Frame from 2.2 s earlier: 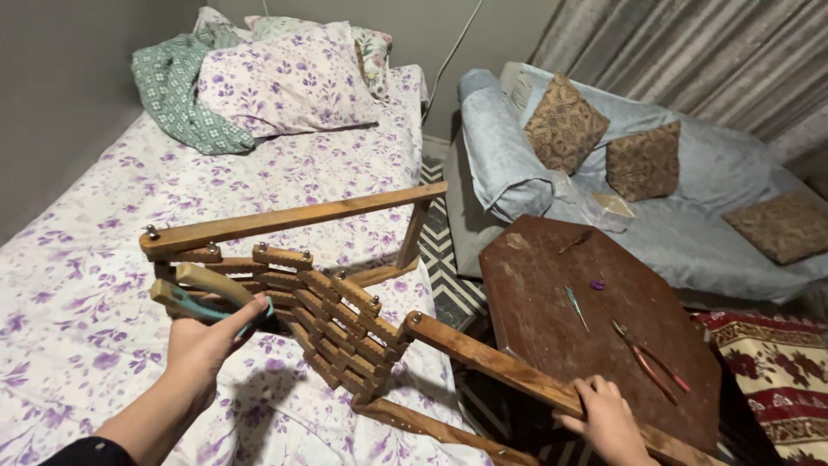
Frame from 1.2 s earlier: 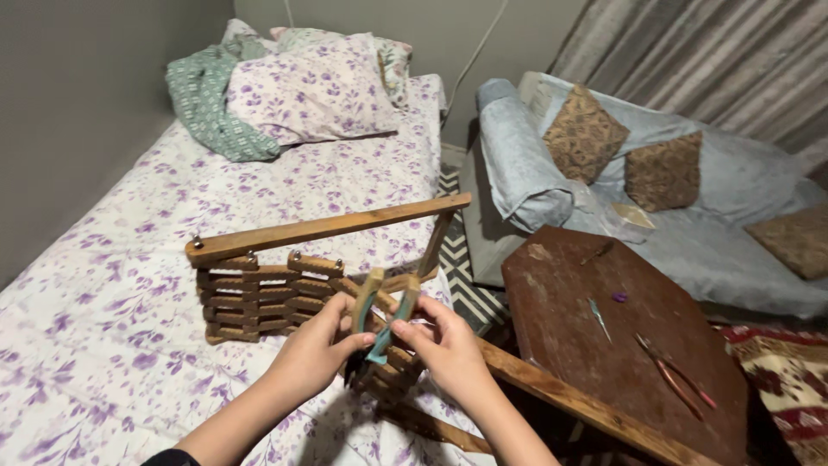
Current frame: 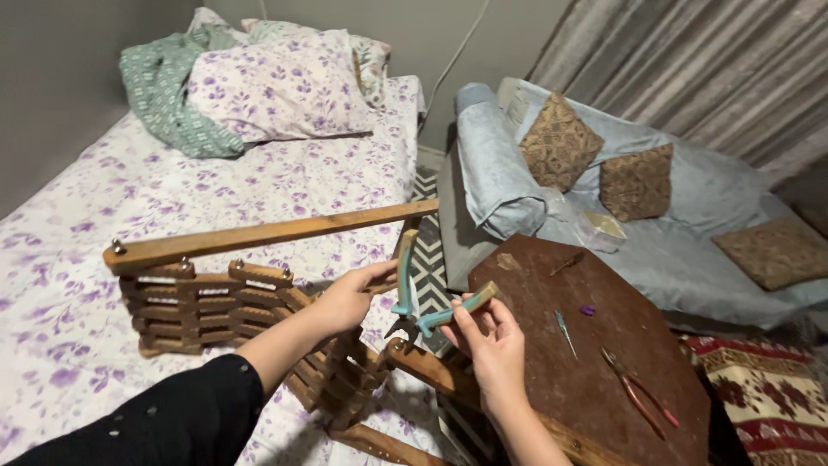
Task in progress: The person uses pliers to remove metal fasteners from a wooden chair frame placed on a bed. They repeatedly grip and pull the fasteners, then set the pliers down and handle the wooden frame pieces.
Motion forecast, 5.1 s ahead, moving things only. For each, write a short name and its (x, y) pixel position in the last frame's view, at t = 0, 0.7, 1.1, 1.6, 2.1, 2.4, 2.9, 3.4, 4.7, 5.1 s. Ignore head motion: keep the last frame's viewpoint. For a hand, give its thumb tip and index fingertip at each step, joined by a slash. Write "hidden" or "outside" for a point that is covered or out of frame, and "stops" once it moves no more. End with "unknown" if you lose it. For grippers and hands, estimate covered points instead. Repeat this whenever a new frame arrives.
teal and yellow handled pliers: (417, 308) (433, 312) (428, 305) (423, 302) (421, 296) (424, 274) (434, 286) (426, 286) (441, 359) (430, 372)
left hand: (365, 301)/(406, 263) (407, 301)/(424, 277) (401, 299)/(416, 274) (420, 301)/(416, 302) (426, 313)/(424, 284) (434, 311)/(416, 304) (440, 322)/(436, 288) (440, 314)/(426, 300) (437, 386)/(441, 408) (440, 397)/(444, 401)
right hand: (462, 312)/(464, 298) (446, 312)/(454, 242) (454, 244)/(435, 244) (445, 231)/(423, 240) (441, 219)/(415, 217) (417, 277)/(460, 221) (436, 289)/(436, 233) (432, 264)/(427, 221) (466, 387)/(475, 387) (459, 417)/(463, 407)

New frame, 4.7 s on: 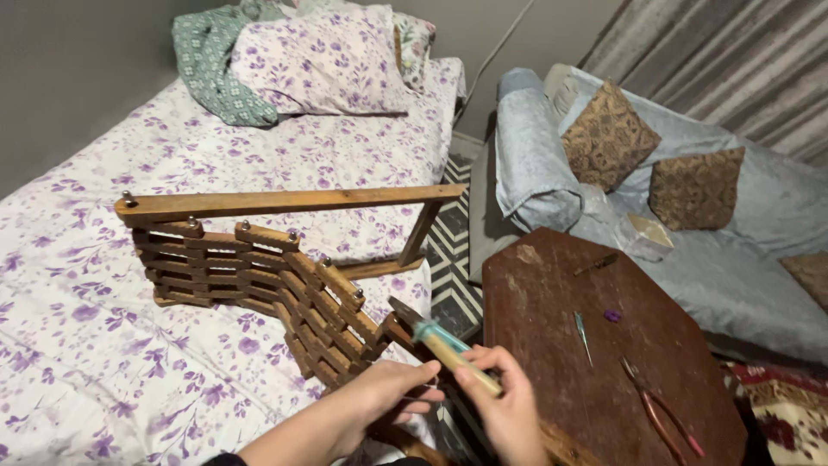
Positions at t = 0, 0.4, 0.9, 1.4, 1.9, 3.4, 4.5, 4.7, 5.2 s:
teal and yellow handled pliers: (437, 339) (424, 351) (409, 363) (415, 369) (429, 362) (425, 356) stops
wooden slatted folding chair frame: (300, 287) (300, 287) (300, 287) (300, 287) (282, 274) (297, 278) (309, 278) (311, 273) (315, 268)
left hand: (430, 367)/(432, 390) (432, 378)/(437, 383) (401, 400)/(410, 403) (420, 404)/(424, 407) (343, 333)/(360, 260) (373, 351)/(352, 283) (373, 346)/(350, 312) (375, 352)/(363, 326) (372, 348)/(363, 325)
right hand: (461, 372)/(470, 373) (446, 400)/(452, 391) (449, 405)/(457, 374) (401, 446)/(447, 365) (419, 412)/(446, 341) (437, 428)/(456, 350) (437, 430)/(449, 360) stops

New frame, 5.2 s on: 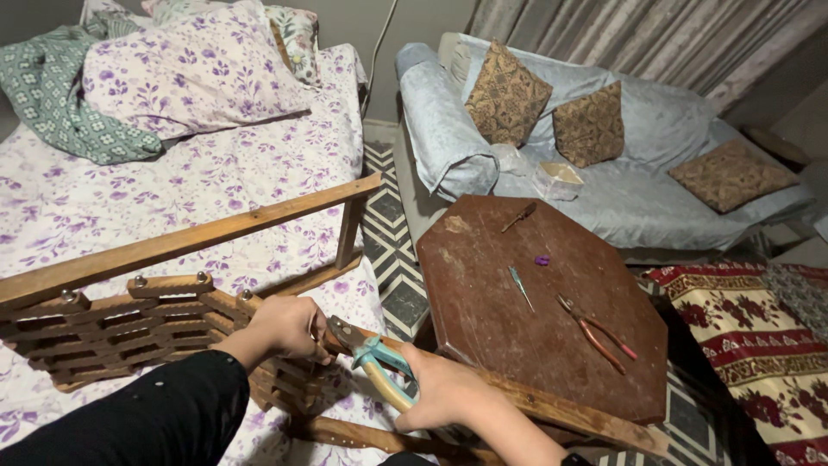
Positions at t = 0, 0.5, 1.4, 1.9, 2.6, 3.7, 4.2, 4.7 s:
teal and yellow handled pliers: (375, 357) (373, 360) (367, 358) (365, 356) (355, 361) (379, 347) (360, 364) (380, 351)
wooden slatted folding chair frame: (216, 316) (212, 312) (206, 313) (201, 312) (200, 318) stops
left hand: (324, 366)/(309, 345) (322, 366)/(307, 344) (314, 366)/(328, 295) (281, 359)/(288, 294) (281, 370)/(287, 290) (287, 374)/(284, 292) (290, 377)/(284, 294) (288, 382)/(281, 297)
right hand: (401, 427)/(399, 353) (399, 431)/(397, 354) (392, 425)/(385, 346) (374, 429)/(399, 366) (355, 436)/(397, 371) (414, 413)/(408, 341) (357, 442)/(401, 360) (406, 418)/(400, 338)

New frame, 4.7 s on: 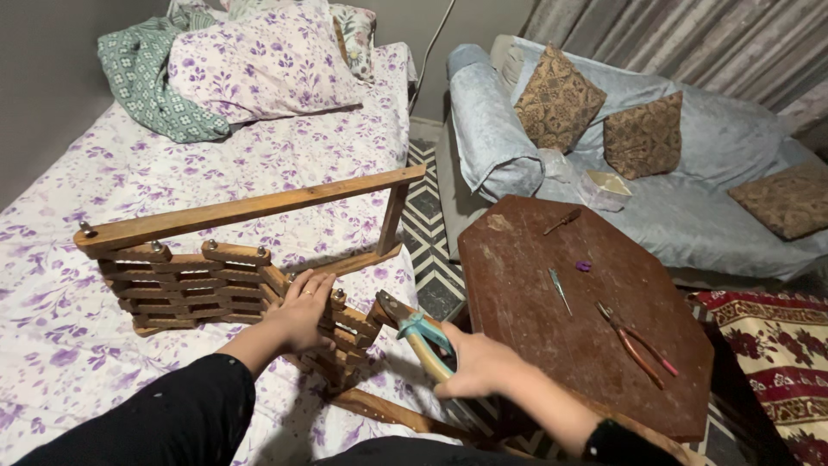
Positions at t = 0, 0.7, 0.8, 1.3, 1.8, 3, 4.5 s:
teal and yellow handled pliers: (419, 331) (408, 339) (415, 335) (432, 316) (400, 290) (418, 326) (410, 340)
wooden slatted folding chair frame: (261, 289) (265, 285) (265, 289) (266, 293) (258, 295) (251, 302) (241, 295)
left hand: (332, 352)/(330, 274) (334, 354)/(329, 278) (333, 355)/(328, 278) (329, 358)/(329, 285) (325, 367)/(321, 293) (294, 343)/(319, 291) (280, 360)/(318, 291)
right hand: (440, 395)/(438, 323) (420, 410)/(440, 353) (434, 403)/(440, 343) (479, 358)/(450, 318) (442, 279)/(395, 262) (461, 356)/(439, 306) (429, 397)/(450, 339)

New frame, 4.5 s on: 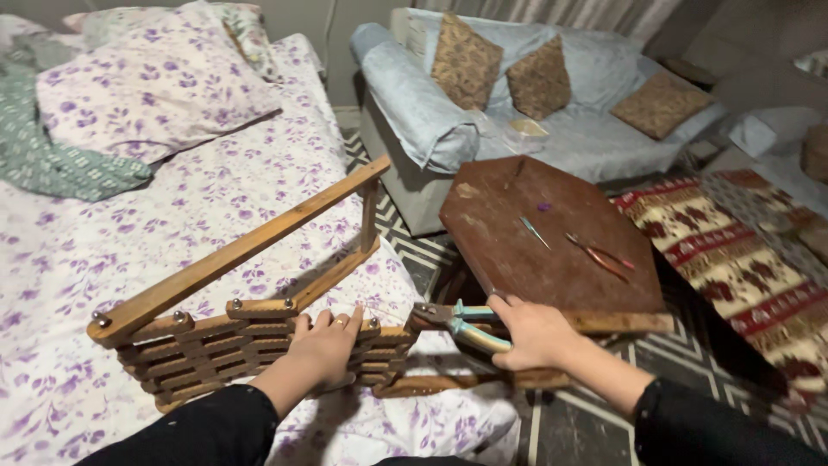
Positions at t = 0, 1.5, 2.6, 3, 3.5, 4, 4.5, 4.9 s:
teal and yellow handled pliers: (462, 321) (456, 304) (442, 343) (454, 333) (452, 331) (451, 340) (430, 350) (455, 344)
right hand: (499, 362)/(495, 308) (495, 302)/(462, 278) (436, 401)/(465, 378) (469, 383)/(488, 341) (468, 384)/(493, 323) (455, 389)/(476, 362) (416, 404)/(453, 384) (465, 392)/(488, 357)

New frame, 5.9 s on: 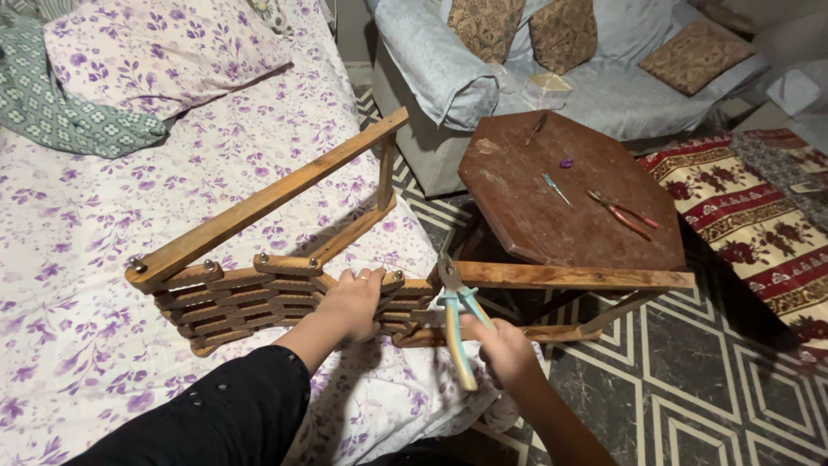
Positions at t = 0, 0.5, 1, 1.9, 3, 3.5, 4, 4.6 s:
teal and yellow handled pliers: (459, 308) (444, 304) (412, 310) (435, 299) (421, 301) (435, 294) (421, 296) (417, 299)
wooden slatted folding chair frame: (308, 291) (315, 292) (314, 297) (302, 296) (294, 298) (287, 307) (283, 313) (284, 316)
left hand: (377, 327)/(378, 268) (375, 325)/(383, 268) (401, 319)/(381, 264) (372, 301)/(358, 258) (372, 303)/(353, 298) (371, 314)/(354, 308) (369, 334)/(359, 318) (370, 328)/(352, 315)
right hand: (467, 327)/(477, 341) (441, 343)/(457, 340) (408, 342)/(427, 343) (449, 347)/(469, 305) (418, 354)/(441, 327) (456, 341)/(464, 310) (436, 347)/(448, 321) (429, 350)/(441, 319)

